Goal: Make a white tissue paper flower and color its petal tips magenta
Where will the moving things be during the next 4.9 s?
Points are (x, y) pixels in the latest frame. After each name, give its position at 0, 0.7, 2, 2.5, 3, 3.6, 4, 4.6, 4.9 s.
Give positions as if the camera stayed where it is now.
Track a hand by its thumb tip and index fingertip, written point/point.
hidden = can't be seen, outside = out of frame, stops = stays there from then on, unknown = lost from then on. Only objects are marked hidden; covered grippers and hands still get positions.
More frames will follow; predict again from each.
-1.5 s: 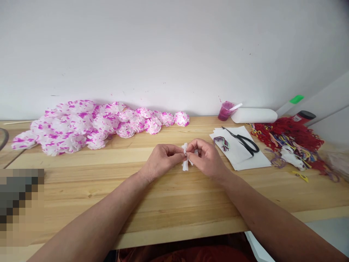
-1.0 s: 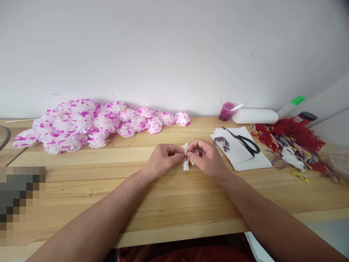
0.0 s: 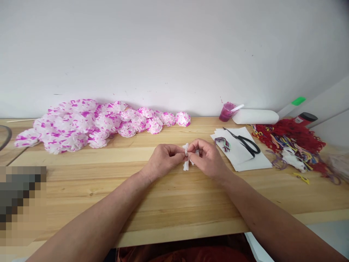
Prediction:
white tissue paper flower: (187, 156) (186, 155) (186, 152) (185, 152) (184, 151) (185, 148) (184, 153) stops
left hand: (186, 155)/(188, 159) (188, 155)/(188, 159) (187, 153)/(188, 156) (185, 153)/(188, 153) (183, 149)/(184, 151) (184, 148)/(184, 150) (186, 150)/(182, 155) stops

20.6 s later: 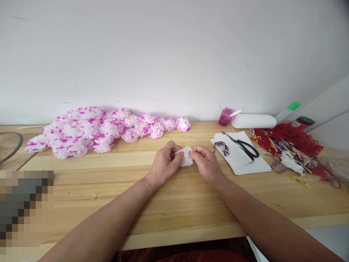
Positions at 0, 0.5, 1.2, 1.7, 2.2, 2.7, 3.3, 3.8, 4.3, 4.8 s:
white tissue paper flower: (186, 156) (186, 157) (185, 158) (184, 158) (182, 155) (187, 150) (190, 150) (186, 151) (187, 154) (188, 154)
left hand: (184, 153)/(181, 154) (184, 155)/(181, 156) (183, 153)/(179, 155) (183, 151)/(181, 153) (178, 143)/(180, 150) (184, 159)/(184, 150) (186, 160)/(187, 145) (184, 148)/(182, 149) (183, 155)/(186, 149) (186, 156)/(186, 150)
right hand: (190, 151)/(194, 160) (188, 152)/(191, 159) (187, 154)/(192, 161) (186, 156)/(191, 163) (188, 151)/(191, 159) (194, 146)/(192, 151) (193, 146)/(192, 150) (198, 143)/(197, 148) (191, 148)/(193, 153) (191, 148)/(193, 153)

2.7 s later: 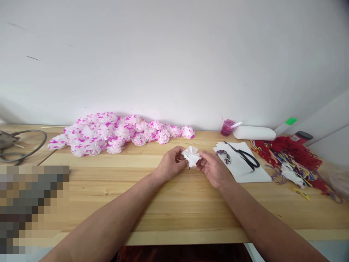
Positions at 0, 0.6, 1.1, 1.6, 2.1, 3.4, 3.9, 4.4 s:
left hand: (188, 163)/(189, 155) (190, 164)/(191, 151) (189, 153)/(187, 154) (188, 160)/(190, 154) (191, 161)/(191, 156) (192, 159)/(188, 159) (189, 156)/(184, 155) (189, 156)/(181, 156)
right hand: (198, 151)/(196, 156) (197, 152)/(196, 155) (202, 150)/(201, 154) (195, 153)/(197, 158) (196, 153)/(197, 158) (190, 161)/(190, 154) (203, 150)/(201, 148) (209, 147)/(206, 149)

